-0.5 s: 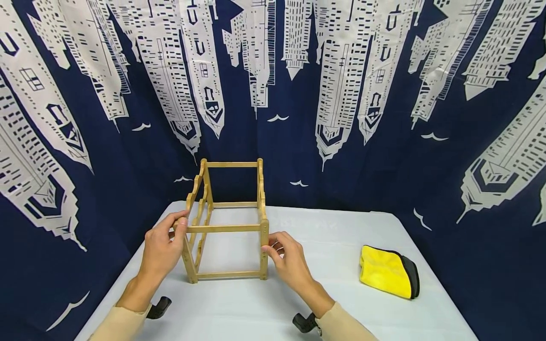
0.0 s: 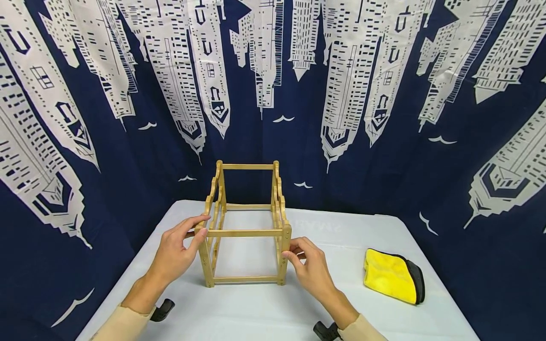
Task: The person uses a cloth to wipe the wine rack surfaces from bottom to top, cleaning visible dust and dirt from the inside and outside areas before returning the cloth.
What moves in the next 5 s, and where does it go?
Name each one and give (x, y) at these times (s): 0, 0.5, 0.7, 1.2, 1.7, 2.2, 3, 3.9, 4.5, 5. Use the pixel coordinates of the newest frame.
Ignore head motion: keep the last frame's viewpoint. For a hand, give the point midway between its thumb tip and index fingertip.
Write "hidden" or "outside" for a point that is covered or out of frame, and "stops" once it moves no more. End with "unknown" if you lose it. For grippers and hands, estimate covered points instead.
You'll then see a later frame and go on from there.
wooden wine rack: (247, 224) (265, 227) (270, 227) (280, 226) (287, 228) stops
yellow cloth with dark edge: (393, 276) (393, 276) (393, 276) (393, 276) (393, 276) (393, 276) (390, 273) (384, 272) (374, 271) (356, 278)
left hand: (214, 224) (232, 228) (239, 228) (249, 227) (258, 228) (261, 230) stops
right hand: (289, 250) (308, 255) (315, 256) (324, 258) (333, 260) (341, 257) (379, 268) (381, 268) (376, 264) (358, 276)

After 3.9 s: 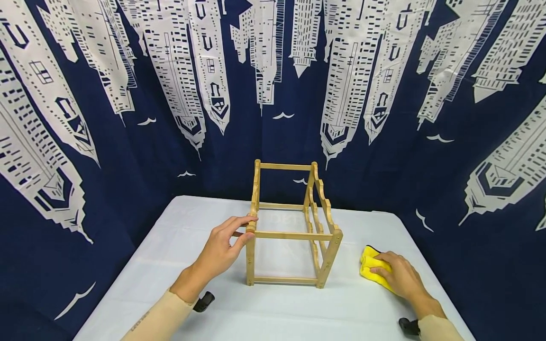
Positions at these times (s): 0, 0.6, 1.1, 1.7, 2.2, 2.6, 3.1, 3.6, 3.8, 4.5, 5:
yellow cloth with dark edge: (381, 268) (371, 267) (355, 274) (325, 281) (291, 275) (271, 272) (272, 279) (295, 279) (298, 279) (270, 280) (267, 280)
right hand: (378, 264) (373, 260) (356, 272) (325, 281) (292, 279) (268, 268) (269, 278) (296, 283) (303, 284) (271, 276) (267, 280)

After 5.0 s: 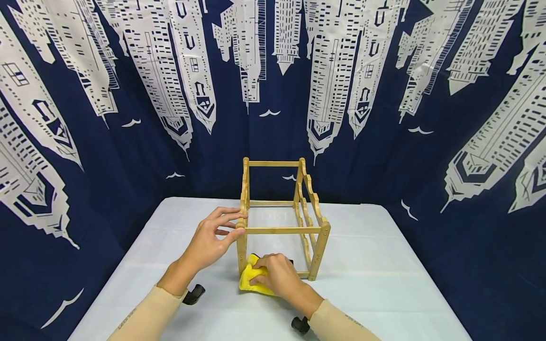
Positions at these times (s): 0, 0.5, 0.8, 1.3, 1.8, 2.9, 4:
yellow cloth with dark edge: (258, 276) (285, 275) (284, 275) (258, 276) (256, 271) (254, 277) (271, 211)
right hand: (258, 276) (286, 275) (285, 275) (258, 275) (259, 262) (258, 271) (281, 213)

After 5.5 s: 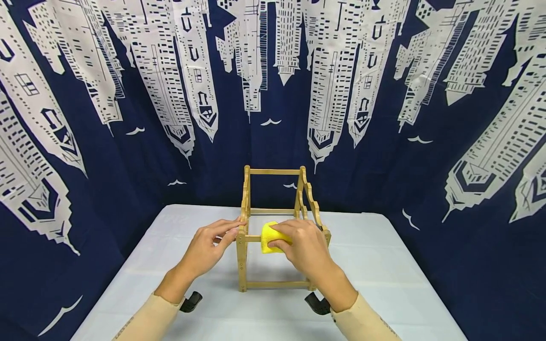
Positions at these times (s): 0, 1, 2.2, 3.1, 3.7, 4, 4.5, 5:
yellow cloth with dark edge: (276, 238) (304, 232) (261, 239) (339, 231) (341, 254) (330, 256) (320, 280) (316, 294)
left hand: (248, 227) (247, 227) (247, 227) (257, 237) stops
right hand: (275, 238) (299, 237) (261, 238) (355, 224) (350, 239) (337, 241) (326, 269) (319, 283)

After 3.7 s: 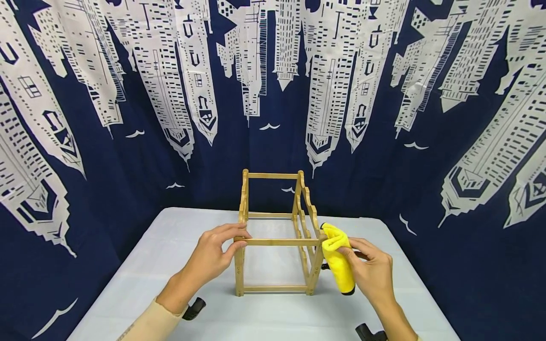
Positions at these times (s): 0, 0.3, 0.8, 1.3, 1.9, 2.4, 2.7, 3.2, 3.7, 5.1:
wooden wine rack: (276, 232) (276, 231) (276, 231) (275, 231) (273, 230) (274, 230) (273, 231) (273, 230) (268, 228) (291, 230)
yellow cloth with dark edge: (338, 258) (327, 260) (317, 284) (314, 298) (315, 289) (324, 245) (340, 241) (351, 245) (350, 249) (330, 262)
left hand: (254, 241) (254, 241) (252, 241) (253, 241) (251, 240) (252, 239) (273, 237) (325, 242) (310, 246) (269, 240)
right hand: (347, 242) (335, 244) (324, 272) (316, 287) (320, 273) (335, 238) (350, 233) (363, 239) (360, 244) (340, 258)

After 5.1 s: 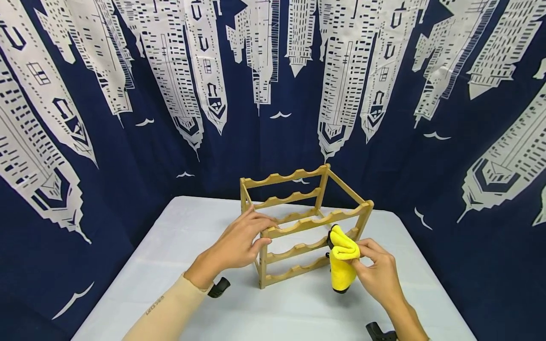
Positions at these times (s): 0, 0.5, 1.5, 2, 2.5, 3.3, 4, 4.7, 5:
wooden wine rack: (302, 224) (313, 223) stops
yellow cloth with dark edge: (342, 258) (333, 265) (268, 276) (267, 280) (275, 277) (309, 275) (343, 273) (325, 272) (304, 270)
left hand: (280, 233) (274, 225) stops
right hand: (353, 254) (341, 258) (272, 268) (270, 274) (280, 275) (318, 274) (354, 275) (326, 273) (306, 273)

